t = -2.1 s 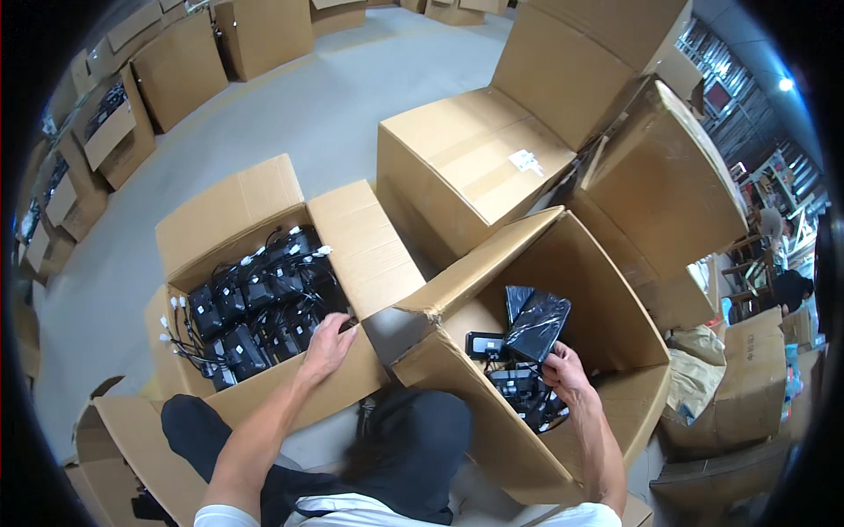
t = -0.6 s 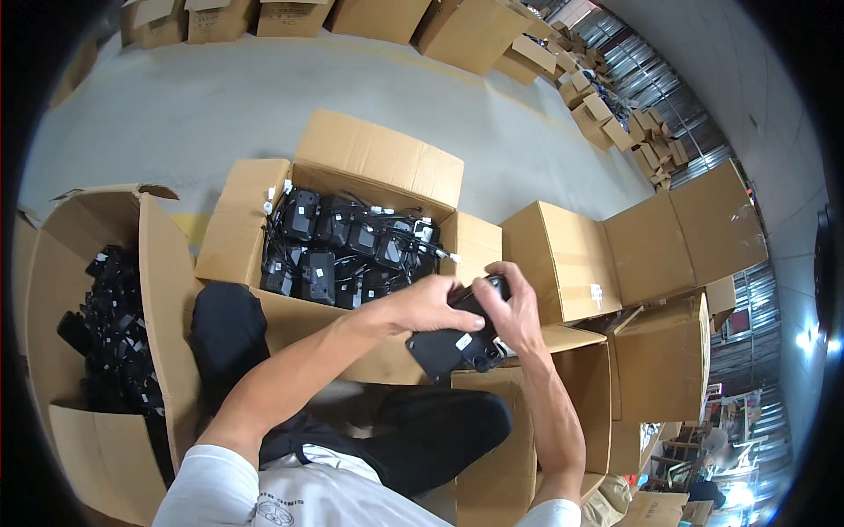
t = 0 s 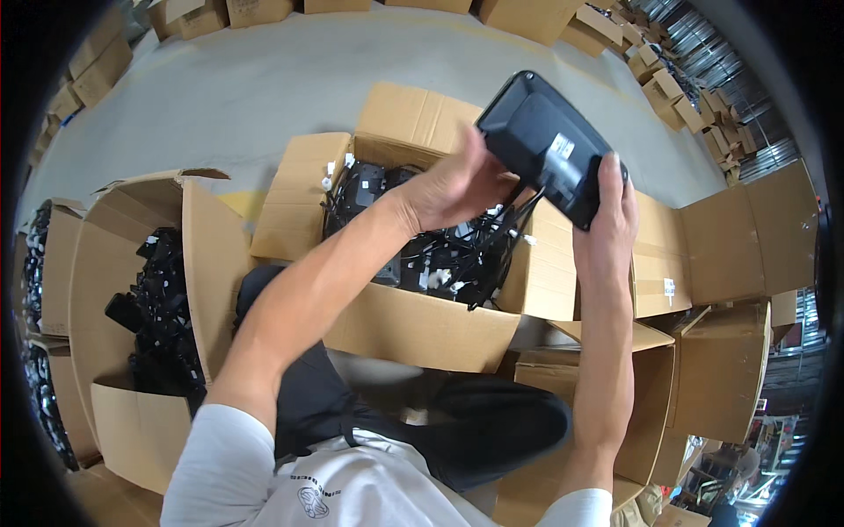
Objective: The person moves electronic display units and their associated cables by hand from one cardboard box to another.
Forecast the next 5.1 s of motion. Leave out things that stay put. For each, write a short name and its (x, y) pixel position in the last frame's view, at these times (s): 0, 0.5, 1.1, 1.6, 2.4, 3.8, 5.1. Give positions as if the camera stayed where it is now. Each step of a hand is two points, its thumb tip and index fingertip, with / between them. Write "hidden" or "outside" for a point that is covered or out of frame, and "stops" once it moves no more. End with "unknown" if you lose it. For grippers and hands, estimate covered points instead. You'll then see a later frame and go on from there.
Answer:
black display units with cables: (551, 148) (435, 250) (420, 268) (426, 254) (422, 266) stops
black display units with cables: hidden hidden hidden hidden (564, 393) (659, 426) (622, 319)
left hand: (500, 136)/(533, 171) (392, 230)/(389, 229) (381, 269)/(396, 249) (429, 306)/(419, 289) (427, 318)/(437, 297) (650, 379)/(646, 370) (589, 353)/(609, 309)
right hand: (609, 162)/(593, 156) (455, 248)/(446, 260) (417, 282)/(427, 285) (428, 277)/(442, 285) (553, 396)/(572, 395) (664, 437)/(678, 424) (676, 340)/(654, 319)

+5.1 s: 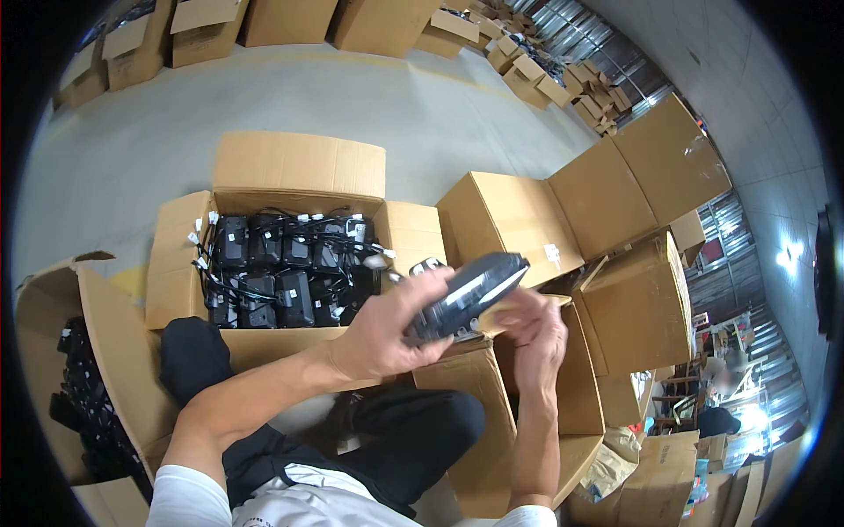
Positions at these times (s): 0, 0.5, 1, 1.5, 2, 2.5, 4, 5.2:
black display units with cables: (468, 296) (415, 265) (365, 184) (331, 295) (329, 297) stops
black display units with cables: hidden hidden hidden hidden hidden hidden (443, 371) (508, 355)
left hand: (446, 338)/(449, 291) (391, 251)/(371, 217) (349, 268)/(350, 266) (314, 309)/(309, 302) (294, 316)/(297, 302) (342, 336)/(326, 334) (327, 348)/(322, 329) (519, 329)/(502, 329)
right hand: (549, 299)/(520, 286) (466, 256)/(451, 254) (399, 200)/(398, 205) (342, 304)/(344, 309) (328, 315)/(344, 320) (321, 314)/(337, 320) (451, 376)/(449, 376) (520, 403)/(520, 390)

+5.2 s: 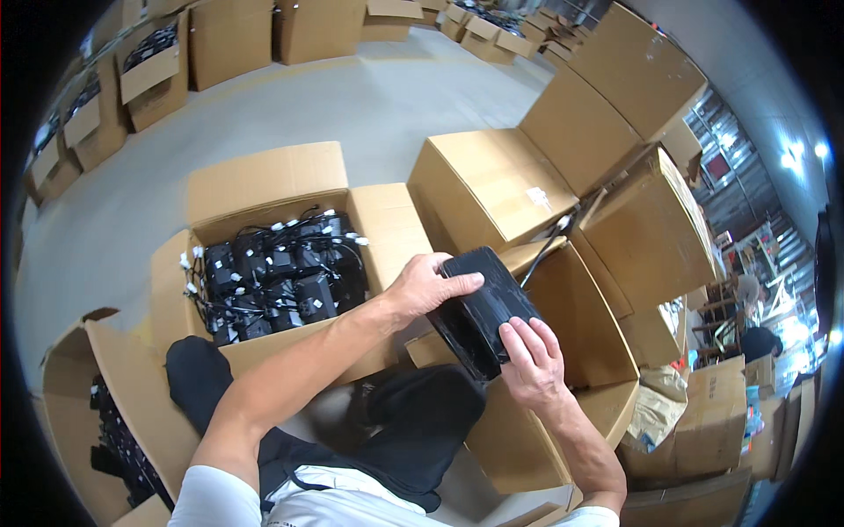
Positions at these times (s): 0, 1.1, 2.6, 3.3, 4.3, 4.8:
black display units with cables: (485, 310) (352, 256) (353, 290) (343, 290) stops
left hand: (483, 277)/(471, 282) (320, 263)/(339, 256) (331, 309)/(331, 304) (275, 284)/(257, 278) (357, 335)/(346, 319) (358, 333)/(349, 318)
right hand: (512, 361)/(506, 345) (362, 253)/(382, 202) (361, 296)/(372, 305) (340, 243)/(345, 221) (541, 299)/(535, 310) (530, 385)/(533, 371)

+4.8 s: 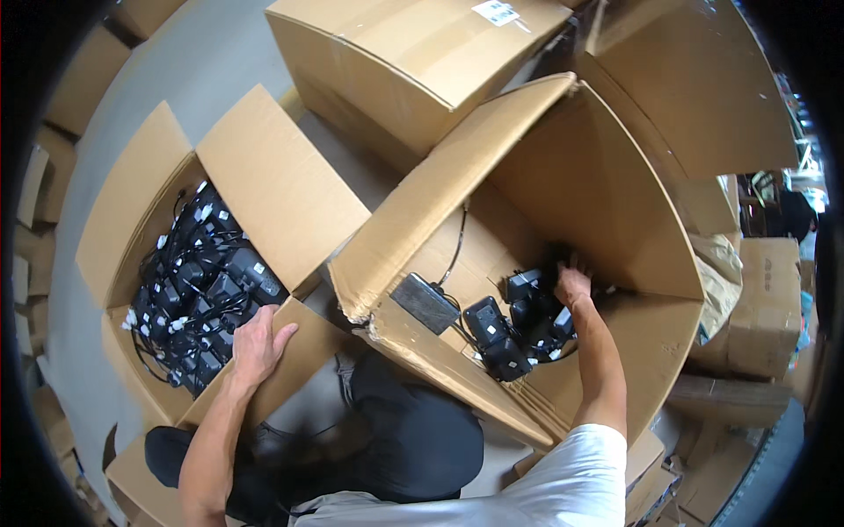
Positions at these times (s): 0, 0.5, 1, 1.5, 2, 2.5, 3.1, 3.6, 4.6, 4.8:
black display units with cables: (564, 266) (570, 261) (584, 385) (213, 329) (199, 387) (185, 320) (248, 224) (220, 228) stops
black display units with cables: hidden hidden hidden hidden hidden hidden hidden hidden (520, 362) (512, 334)
left hand: (293, 328)/(277, 311) (299, 322)/(282, 309) (417, 379)/(480, 354) (176, 329)/(211, 311) (198, 441)/(191, 369) (141, 378)/(160, 325) (249, 232)/(248, 234) (229, 267)/(228, 275) (269, 298)/(268, 311) (260, 296)/(260, 308)
right hand: (559, 284)/(561, 264) (558, 291)/(571, 276) (536, 412)/(580, 449) (231, 435)/(206, 418) (151, 394)/(137, 320) (165, 319)/(199, 263) (292, 377)/(287, 313) (582, 237)/(579, 229) (540, 328)/(550, 330) (496, 340)/(510, 331)

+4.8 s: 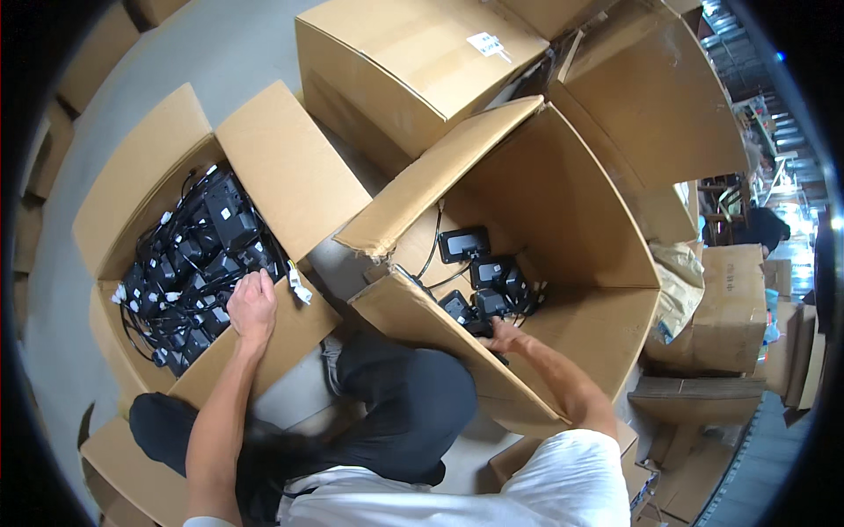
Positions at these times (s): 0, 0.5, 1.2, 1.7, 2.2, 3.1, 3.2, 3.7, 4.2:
black display units with cables: (485, 329) (522, 305) (242, 287) (259, 265) (207, 257) (116, 320) (88, 273) (206, 254) (199, 245)
left hand: (261, 274)/(258, 286) (277, 269)/(275, 280) (186, 266)/(246, 275) (242, 273)/(239, 243) (184, 270)/(197, 255) (112, 365)/(134, 290) (73, 314)/(99, 258) (217, 250)/(216, 245) (196, 254)/(192, 258)
right hand: (471, 333)/(484, 327) (538, 294)/(541, 308) (431, 411)/(422, 370) (514, 245)/(517, 213) (563, 267)/(559, 264) (217, 305)/(184, 216) (188, 276)/(186, 220) (293, 242)/(278, 197) (531, 265)/(534, 263)

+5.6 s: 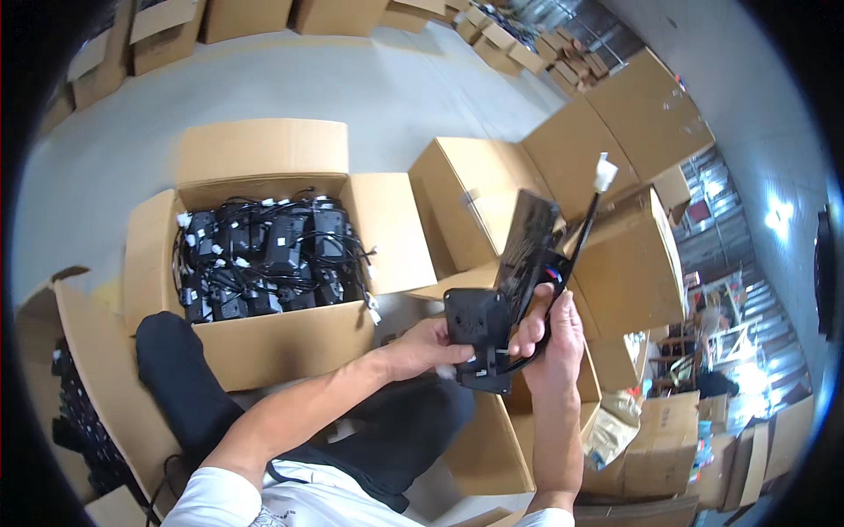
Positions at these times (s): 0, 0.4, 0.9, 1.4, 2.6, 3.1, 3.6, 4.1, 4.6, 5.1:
black display units with cables: (501, 303) (375, 245) (363, 265) (278, 218) (250, 250) stops
black display units with cables: hidden hidden hidden hidden (469, 396) (444, 380) (466, 383) (453, 383) (525, 324) (460, 271)
left hand: (470, 347)/(479, 337) (329, 294)/(364, 239) (368, 269)/(367, 218) (289, 198)/(293, 213) (328, 297)/(313, 306) (327, 298)/(315, 305) (331, 299)/(319, 305) (338, 306)/(325, 312) (350, 290)/(341, 296) (397, 296)/(394, 258)
right hand: (574, 294)/(544, 289) (468, 278)/(452, 324) (380, 239)/(406, 199) (324, 252)/(324, 238) (454, 405)/(461, 407) (449, 388)/(446, 395) (445, 373)/(444, 376) (454, 397)/(454, 400) (563, 334)/(552, 345) (547, 292)/(528, 304)

